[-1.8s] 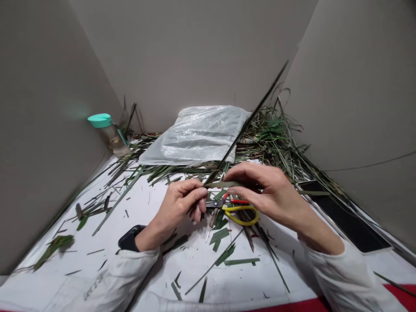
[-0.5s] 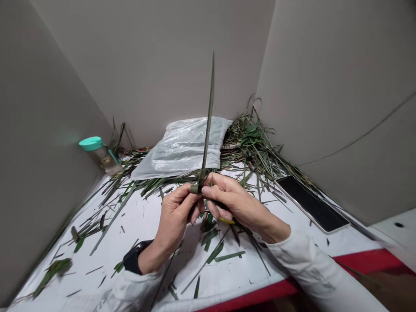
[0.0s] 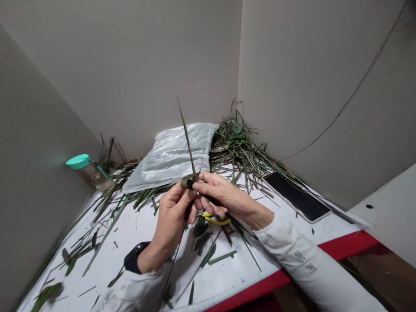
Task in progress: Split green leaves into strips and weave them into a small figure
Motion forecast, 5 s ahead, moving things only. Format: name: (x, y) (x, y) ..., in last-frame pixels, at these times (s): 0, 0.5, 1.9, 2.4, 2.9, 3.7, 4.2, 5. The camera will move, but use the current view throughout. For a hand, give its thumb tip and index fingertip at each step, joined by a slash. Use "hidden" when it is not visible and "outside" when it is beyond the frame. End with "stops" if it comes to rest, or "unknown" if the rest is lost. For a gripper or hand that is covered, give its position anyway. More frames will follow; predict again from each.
long green leaf with woven knot: (191, 181) (182, 179) (181, 183) (178, 182) (170, 177) (182, 178) stops
left hand: (197, 187)/(197, 195) (186, 185)/(184, 189) (189, 190)/(188, 190) (184, 187)/(174, 168) (178, 186)/(168, 174) (188, 193)/(181, 179) stops
right hand: (189, 183)/(196, 190) (185, 186)/(193, 193) (189, 196)/(177, 178) (187, 195)/(177, 181) (188, 192)/(191, 193) (184, 186)/(192, 187) (183, 185)/(181, 187) (184, 183)/(188, 190)

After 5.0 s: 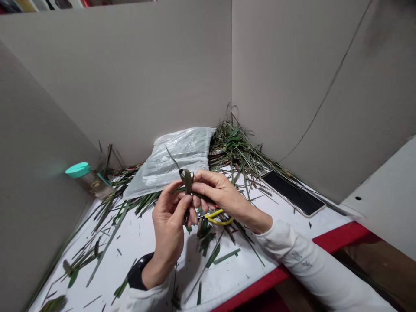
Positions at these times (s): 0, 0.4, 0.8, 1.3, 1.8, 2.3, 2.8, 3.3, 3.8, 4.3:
long green leaf with woven knot: (187, 180) (180, 181) (160, 178) (161, 172) (175, 178) (180, 181) (182, 182) (185, 186) (184, 180) (184, 183)
left hand: (192, 193)/(182, 181) (187, 192)/(179, 180) (168, 187)/(159, 178) (167, 181)/(160, 173) (179, 186)/(172, 182) (182, 190)/(180, 184) (184, 194)/(186, 187) (186, 200)/(188, 194) (187, 192)/(186, 187) (187, 190)/(182, 174)
right hand: (189, 185)/(192, 191) (187, 189)/(189, 199) (174, 186)/(173, 195) (162, 182)/(170, 185) (174, 186)/(179, 179) (186, 177)/(175, 167) (187, 181)/(176, 174) (187, 185)/(181, 182) (185, 179)/(183, 175) (189, 180)/(184, 179)

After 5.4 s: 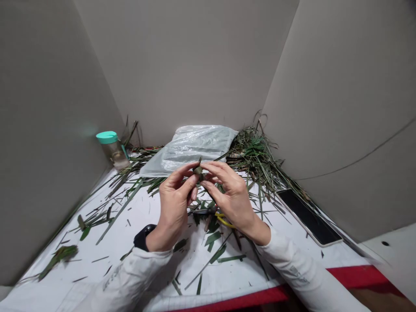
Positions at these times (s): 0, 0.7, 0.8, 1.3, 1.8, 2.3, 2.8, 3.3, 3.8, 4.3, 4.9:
long green leaf with woven knot: (198, 172) (187, 165) (184, 164) (194, 169) (211, 175) (211, 176) (205, 174) (208, 177) (208, 176) (197, 172) (197, 172)
left hand: (201, 173)/(197, 163) (190, 168)/(183, 157) (188, 166)/(181, 155) (199, 171)/(192, 156) (211, 180)/(207, 173) (211, 180)/(208, 173) (206, 180)/(209, 168) (210, 182)/(211, 178) (208, 178)/(210, 174) (200, 173)/(198, 170) (200, 172)/(195, 170)
right hand: (204, 181)/(197, 166) (195, 194)/(195, 180) (193, 199)/(193, 186) (205, 185)/(201, 183) (215, 172)/(215, 176) (216, 173)/(217, 172) (206, 178)/(205, 177) (212, 178)/(210, 181) (213, 175)/(208, 180) (200, 184)/(200, 194) (200, 190)/(202, 202)

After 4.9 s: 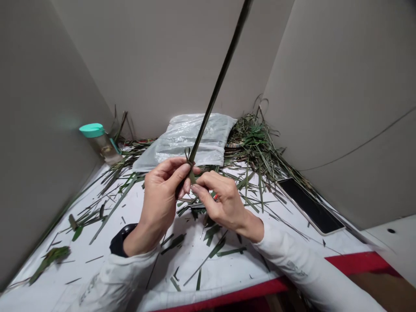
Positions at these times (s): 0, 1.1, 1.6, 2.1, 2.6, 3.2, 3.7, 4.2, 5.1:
long green leaf with woven knot: (190, 166) (195, 172) (206, 173) (208, 173) (203, 171) (207, 170) (191, 170) (191, 172) (189, 168)
left hand: (194, 165)/(188, 163) (199, 170)/(192, 173) (209, 178)/(203, 180) (212, 180)/(204, 183) (206, 176)/(200, 180) (209, 177)/(203, 183) (198, 169)/(190, 173) (197, 168)/(188, 174) (189, 171)/(188, 175)
right hand: (194, 186)/(197, 198) (202, 172)/(205, 186) (208, 167)/(210, 175) (211, 163)/(215, 177) (204, 169)/(207, 165) (213, 160)/(212, 168) (192, 179)/(197, 187) (191, 182)/(198, 193) (187, 160)/(200, 171)

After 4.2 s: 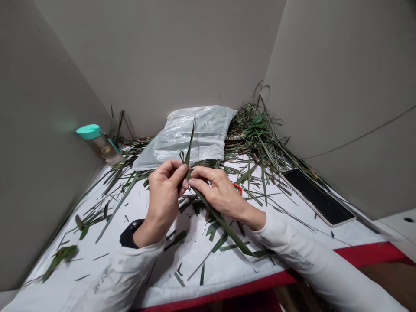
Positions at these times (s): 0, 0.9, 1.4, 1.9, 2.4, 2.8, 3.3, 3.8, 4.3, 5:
long green leaf with woven knot: (187, 168) (184, 164) (174, 167) (172, 171) (177, 179) (180, 176) (181, 178) (167, 172) (184, 172) (178, 172)
left hand: (193, 164)/(184, 170) (184, 167)/(182, 172) (173, 166)/(177, 172) (162, 173)/(168, 174) (169, 181)/(174, 178) (178, 179)/(178, 178) (177, 178)/(178, 179) (169, 170)/(165, 172) (186, 180)/(182, 182) (180, 175)/(177, 176)
right hand: (188, 179)/(195, 189) (181, 156)/(196, 167) (196, 144)/(195, 157) (200, 173)/(185, 170) (193, 182)/(197, 193) (185, 177)/(186, 183) (182, 182)/(181, 183) (182, 185)/(189, 189) (195, 178)/(200, 184) (188, 184)/(187, 192)

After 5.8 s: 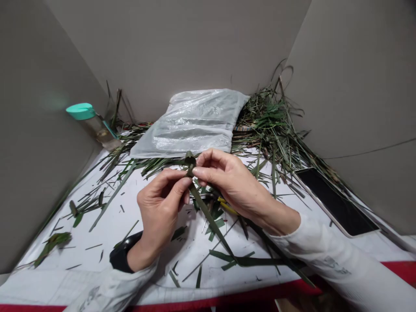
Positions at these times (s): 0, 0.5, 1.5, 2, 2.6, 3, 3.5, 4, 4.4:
long green leaf with woven knot: (190, 162) (189, 163) (195, 164) (196, 163) (195, 164) (191, 169) (175, 164) (179, 163) (184, 167)
left hand: (189, 177)/(190, 177) (189, 178)/(191, 172) (195, 178)/(195, 168) (197, 180)/(196, 170) (198, 179)/(197, 170) (196, 178)/(194, 166) (177, 168)/(172, 157) (181, 170)/(177, 155) (185, 173)/(178, 172)
right hand: (190, 172)/(199, 169) (195, 171)/(191, 168) (202, 166)/(194, 164) (198, 166)/(196, 160) (197, 168)/(193, 160) (201, 172)/(183, 168) (192, 179)/(186, 171) (192, 173)/(190, 178) (192, 177)/(194, 186)

